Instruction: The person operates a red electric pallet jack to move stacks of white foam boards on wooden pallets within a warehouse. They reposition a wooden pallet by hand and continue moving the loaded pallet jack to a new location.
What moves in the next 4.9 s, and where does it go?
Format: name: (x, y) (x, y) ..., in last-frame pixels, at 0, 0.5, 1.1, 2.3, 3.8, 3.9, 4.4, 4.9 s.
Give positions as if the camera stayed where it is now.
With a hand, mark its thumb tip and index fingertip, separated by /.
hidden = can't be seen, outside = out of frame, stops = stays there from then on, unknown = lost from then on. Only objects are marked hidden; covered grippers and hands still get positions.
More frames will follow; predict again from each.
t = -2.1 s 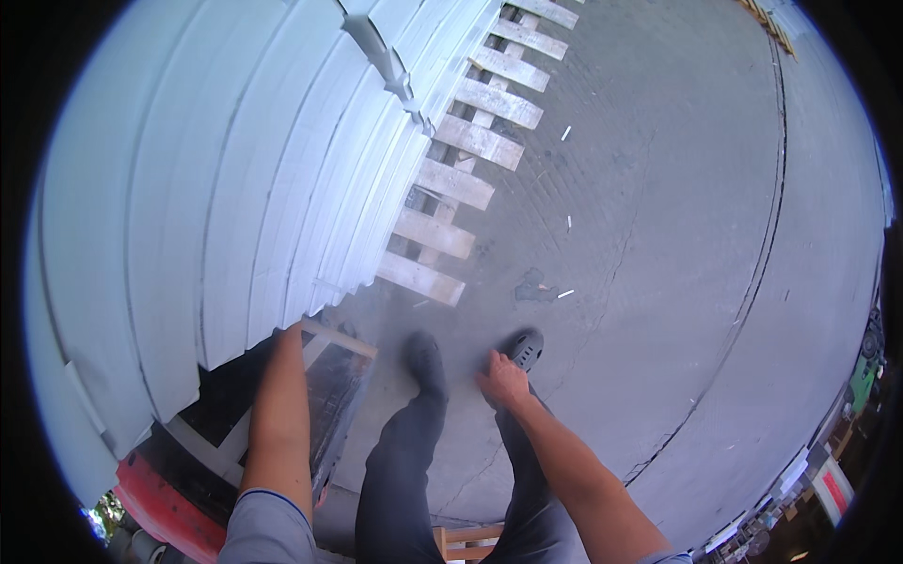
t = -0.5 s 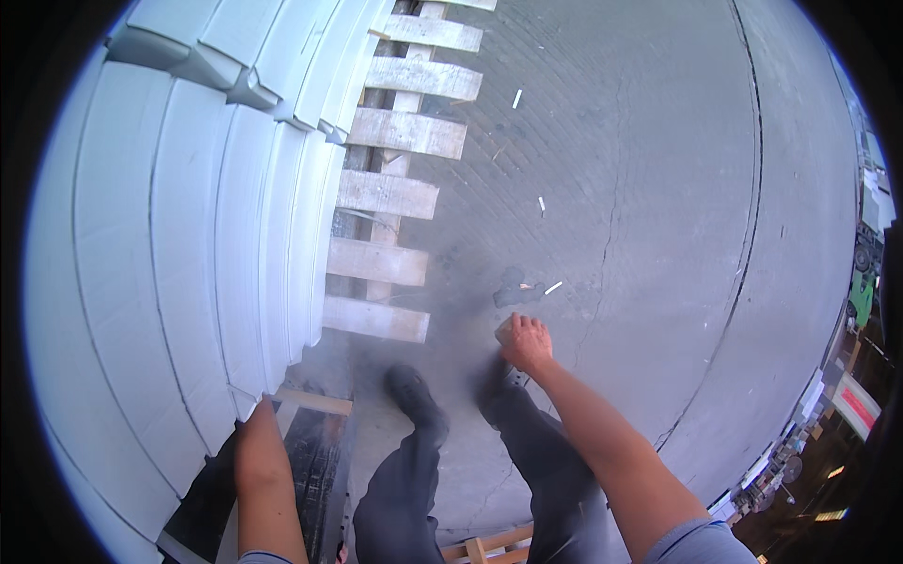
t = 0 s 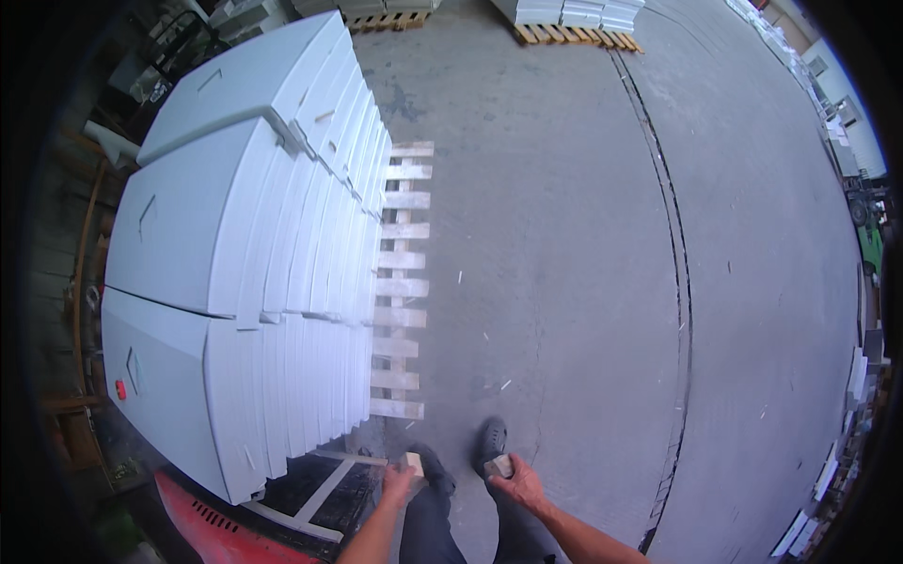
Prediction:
small wooden block: (498, 467) (512, 478) (189, 137) (147, 119) stops
small wooden block: (412, 464) (467, 447) (205, 134) (164, 106) stops
small wooden block: hidden hidden hidden hidden (407, 176) (366, 163) (321, 184) (364, 152)
small wooden block: hidden hidden hidden hidden (319, 186) (319, 186) (321, 179) (370, 145)
left hand: (414, 469)/(405, 466) (452, 401)/(480, 398) (212, 172)/(187, 179) (343, 19)/(326, 17) (406, 170)/(403, 178) (373, 159)/(362, 166) (326, 172)/(311, 190) (375, 139)/(366, 150)
right hand: (490, 480)/(508, 457) (480, 477)/(484, 410) (613, 296)/(620, 300) (529, 50)/(531, 54) (454, 14)/(449, 16) (452, 16)/(447, 18) (446, 22)/(442, 24) (444, 17)/(440, 18)

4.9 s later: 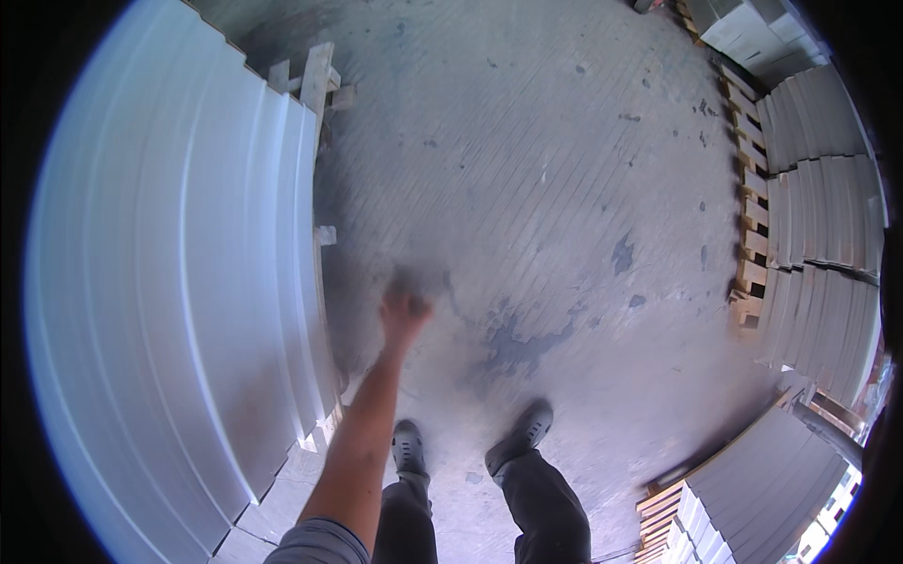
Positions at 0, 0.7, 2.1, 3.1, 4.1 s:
right hand: outside/(555, 559) outside/(579, 555) outside/(689, 10) outside outside

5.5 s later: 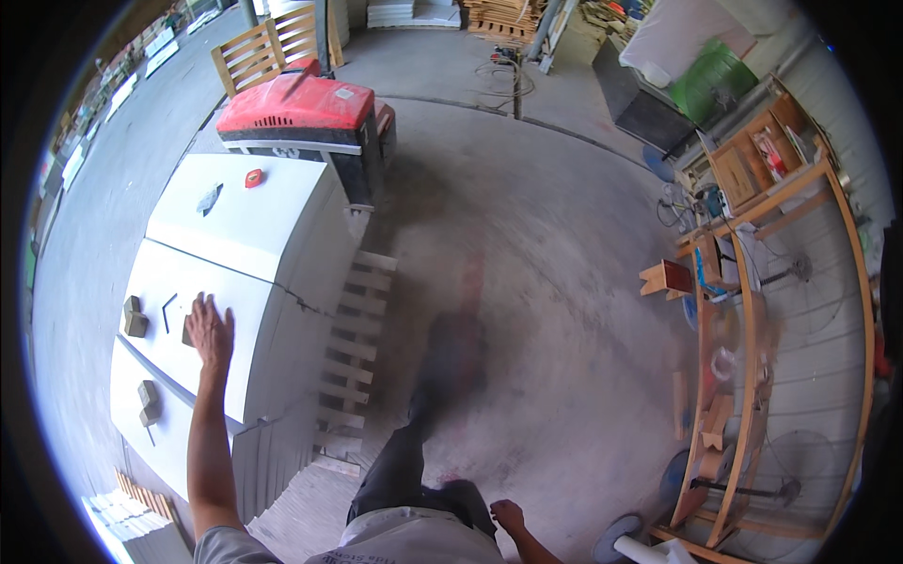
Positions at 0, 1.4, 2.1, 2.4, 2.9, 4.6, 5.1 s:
small wooden block: hidden hidden (389, 268) (432, 276) (362, 139) (272, 183) (272, 183)
left hand: (226, 311)/(207, 296) (269, 262)/(248, 256) unknown
right hand: (492, 505)/(492, 508) (465, 298)/(470, 297) (394, 280)/(389, 271) (433, 289)/(445, 286) (377, 173)/(379, 150) (545, 205)/(548, 214) (538, 147)/(537, 154)

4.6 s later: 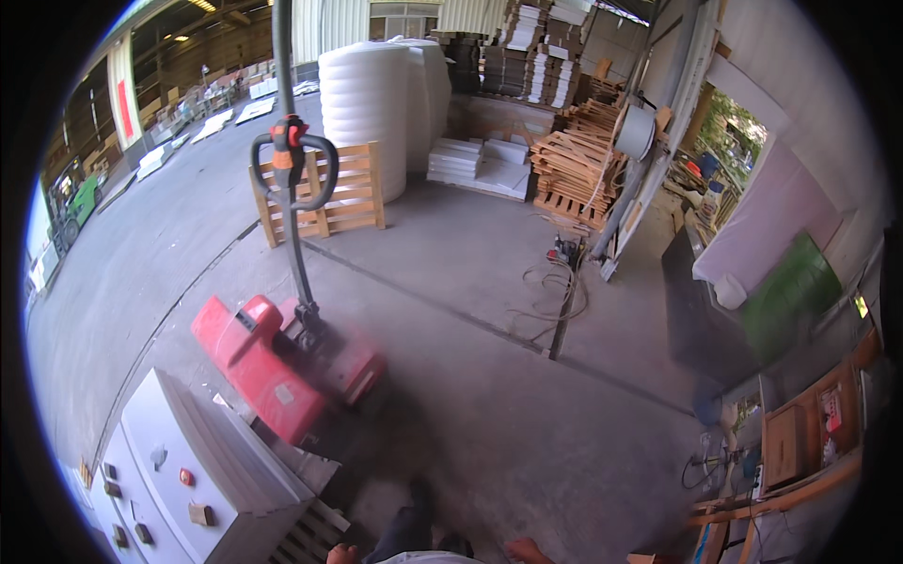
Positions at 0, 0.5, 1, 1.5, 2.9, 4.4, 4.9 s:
red electric pallet jack: (268, 369) (268, 369) (268, 369) (268, 369) (261, 340) (261, 314) (268, 321)
left hand: (358, 557)/(353, 553) (369, 436)/(366, 439) (380, 346)/(377, 353) (339, 216)/(332, 226) (336, 173)/(343, 186) (366, 164)/(379, 175) (366, 160)/(376, 164)
right hand: (505, 542)/(508, 548) (523, 480)/(520, 486) (557, 423)/(557, 430) (509, 278)/(512, 283) (379, 169)/(373, 175) (325, 148)/(325, 159) (332, 138)/(323, 159)

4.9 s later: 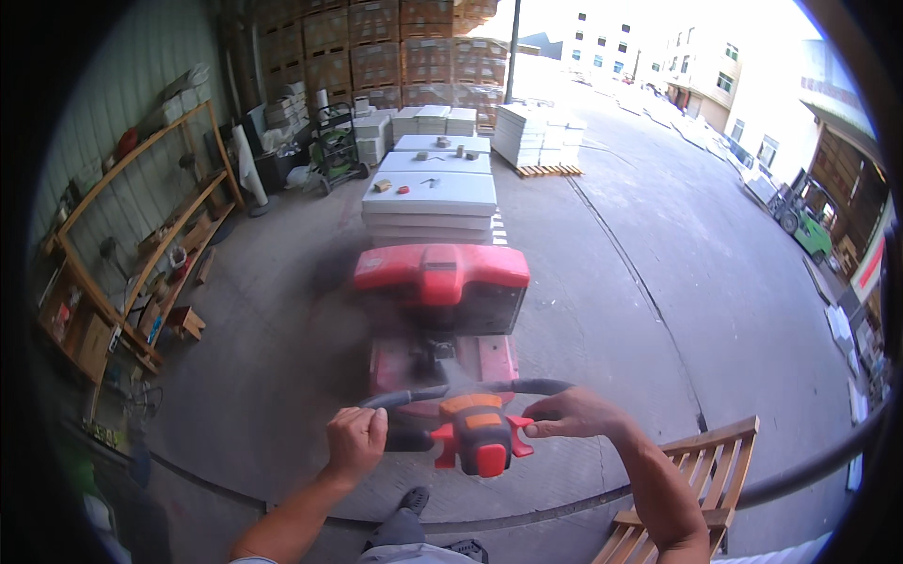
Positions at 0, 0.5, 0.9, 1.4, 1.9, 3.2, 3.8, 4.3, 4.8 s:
red electric pallet jack: (440, 296) (423, 293) (430, 286) (432, 281) (456, 281) (447, 282) (444, 276) (446, 268) (463, 250)
pallet of white foam boards: (430, 190) (430, 190) (391, 186) (403, 174) (482, 190) (463, 191) (428, 192) (383, 206) (401, 196)
left hand: (383, 410)/(375, 429) (354, 398)/(348, 418) (318, 334)/(322, 360) (305, 327)/(308, 349) (290, 323)/(295, 344) (264, 313)/(266, 324) (295, 290)/(292, 285) (357, 275)/(358, 277) (406, 273)/(404, 277)
right hand: (527, 430)/(530, 418) (500, 409)/(522, 439) (459, 353)/(483, 399) (415, 368)/(446, 407) (358, 389)/(378, 426) (311, 356)/(314, 397) (346, 326)/(348, 365) (405, 317)/(406, 340) (453, 315)/(461, 319)

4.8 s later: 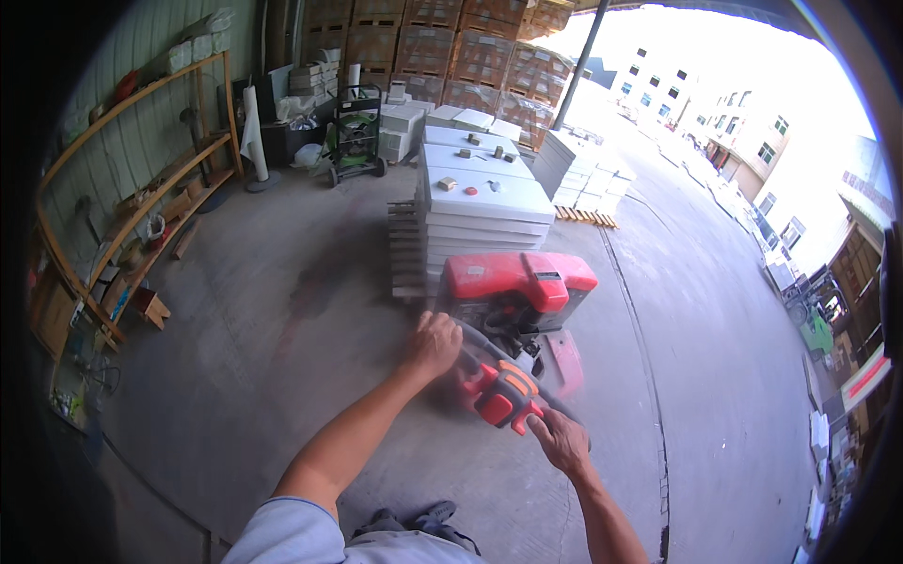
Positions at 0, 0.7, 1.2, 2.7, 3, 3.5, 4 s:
red electric pallet jack: (519, 296) (599, 238) (617, 262) (661, 273) (668, 266) (647, 263) (636, 255)
pallet of white foam boards: (477, 197) (573, 170) (602, 193) (668, 221) (673, 214) (649, 203) (639, 200)
left hand: (457, 328)/(448, 332) (546, 292)/(537, 293) (510, 289)/(500, 294) (625, 393)/(621, 399) (646, 390)/(645, 396) (644, 384)/(641, 391) (637, 372)/(634, 378)
right hand: (532, 418)/(535, 418) (618, 355)/(615, 356) (610, 343)/(612, 354) (708, 362)/(704, 367) (717, 345)/(714, 347) (705, 345)/(702, 343) (693, 329)/(689, 326)

